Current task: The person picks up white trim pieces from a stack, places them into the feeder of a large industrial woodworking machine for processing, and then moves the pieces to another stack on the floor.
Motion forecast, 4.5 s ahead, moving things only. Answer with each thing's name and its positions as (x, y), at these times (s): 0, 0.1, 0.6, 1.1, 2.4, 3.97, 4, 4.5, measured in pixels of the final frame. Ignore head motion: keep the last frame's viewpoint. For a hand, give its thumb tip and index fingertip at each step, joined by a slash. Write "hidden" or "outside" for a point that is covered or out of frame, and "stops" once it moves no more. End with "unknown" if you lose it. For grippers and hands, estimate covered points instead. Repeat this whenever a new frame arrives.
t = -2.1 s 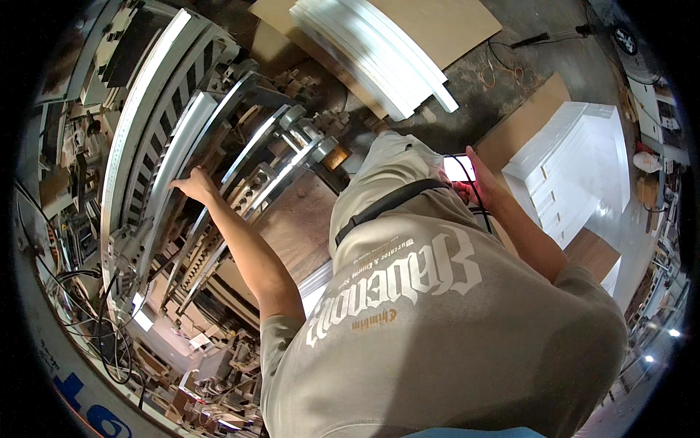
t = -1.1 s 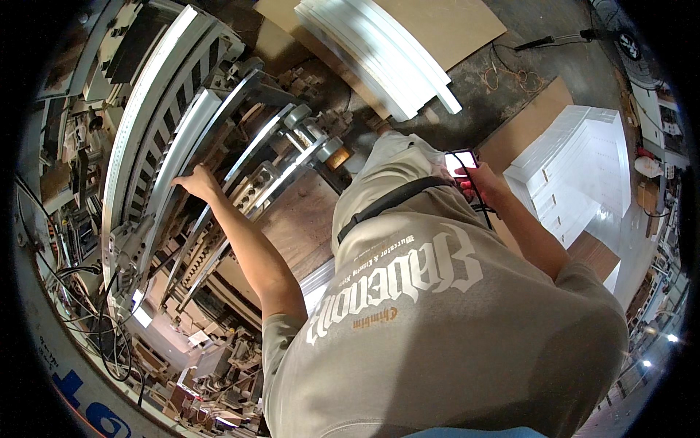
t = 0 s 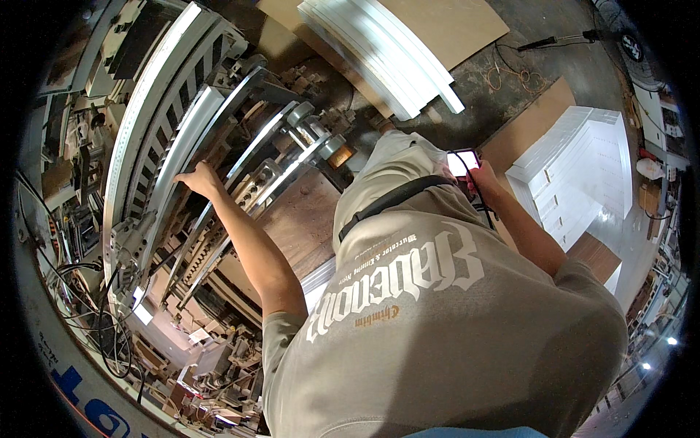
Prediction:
long white trim piece: (179, 155) (179, 157) (180, 157) (180, 156) (174, 164) (175, 168) (175, 169) (186, 164)
right hand: (463, 168)/(461, 172) (463, 169)/(461, 172) (463, 170)/(460, 172) (469, 149)/(455, 162) (451, 185)/(452, 176) (240, 131)/(238, 120) (240, 132)/(238, 121) (240, 136)/(251, 128)

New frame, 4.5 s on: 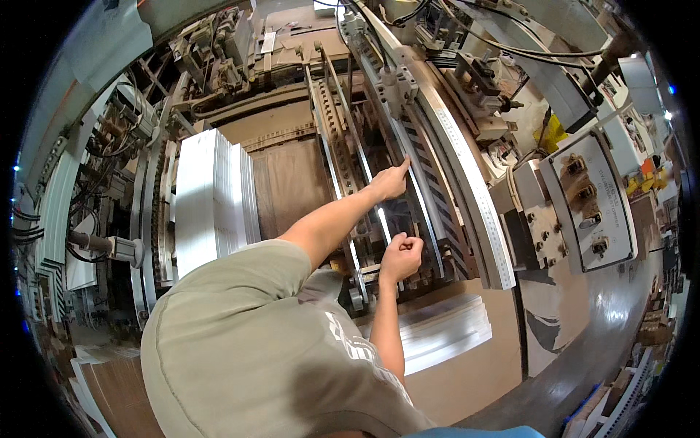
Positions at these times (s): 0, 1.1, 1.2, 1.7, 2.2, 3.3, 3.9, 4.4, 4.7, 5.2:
long white trim piece: (413, 166) (410, 143) (409, 142) (404, 140) (402, 137) (405, 152) (338, 149) (326, 136) (326, 137) (318, 149)
left hand: (402, 180)/(405, 154) (408, 191)/(414, 160) (408, 190)/(414, 160) (409, 189)/(414, 159) (409, 190)/(412, 159) (430, 202)/(430, 211) (329, 213)/(321, 207) (303, 213)/(290, 203) (301, 213)/(288, 204) (291, 200)/(303, 210)
right hand: (405, 234)/(405, 245) (401, 236)/(402, 249) (401, 236)/(402, 248) (402, 234)/(403, 244) (415, 231)/(429, 233) (433, 251)/(430, 251) (427, 241)/(426, 242) (423, 236)/(427, 239) stops

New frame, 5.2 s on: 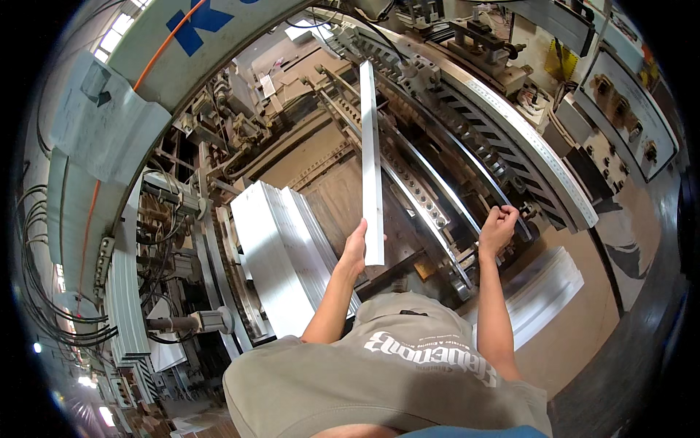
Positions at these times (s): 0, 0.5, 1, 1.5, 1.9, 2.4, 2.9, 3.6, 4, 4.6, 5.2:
left hand: (364, 218)/(380, 224) (369, 220)/(389, 229) (365, 212)/(384, 215) (371, 208)/(377, 207) (374, 212)/(377, 205) (376, 209)/(375, 204) (369, 202)/(366, 198) (372, 183)/(365, 169) (375, 181)/(364, 167) stops

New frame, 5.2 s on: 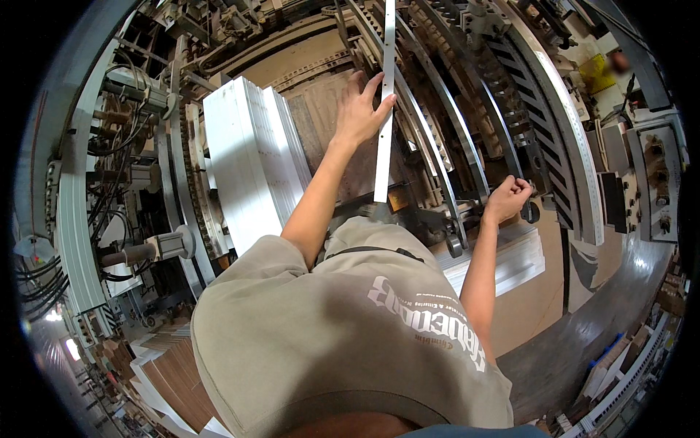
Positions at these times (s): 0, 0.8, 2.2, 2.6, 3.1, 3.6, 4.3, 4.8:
long white trim piece: (388, 94) (387, 94) (388, 95) (388, 93) (388, 93) (386, 98) (364, 83) (287, 126)
left hand: (394, 99)/(383, 83) (397, 54)/(386, 39) (381, 49)/(382, 37) (381, 44)/(389, 44) (387, 41)/(387, 39) (359, 112)/(377, 128) (355, 146)/(360, 163) (310, 181)/(312, 197)

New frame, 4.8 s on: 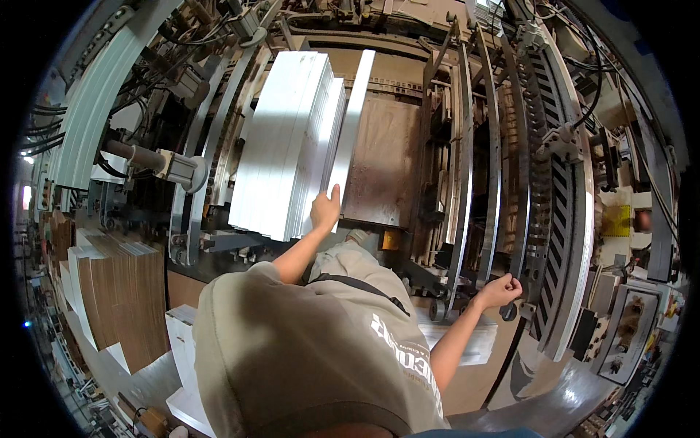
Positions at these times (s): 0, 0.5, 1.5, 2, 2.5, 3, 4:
long white trim piece: (349, 126) (327, 143) (335, 136) stops
long white trim piece: hidden hidden (432, 364) (432, 364) (432, 364) (430, 365) (458, 382)
left hand: (339, 186)/(330, 200) (326, 208)/(307, 206) (423, 195)/(418, 180) (466, 193)/(462, 195) (474, 180)/(461, 187) (453, 151)/(452, 160) (467, 187)/(456, 173)
right hand: (511, 276)/(511, 281) (512, 276)/(511, 282) (505, 281)/(502, 278) (396, 339)/(390, 337) (352, 310)/(348, 311) (380, 338)/(379, 348) (401, 359)/(402, 370)

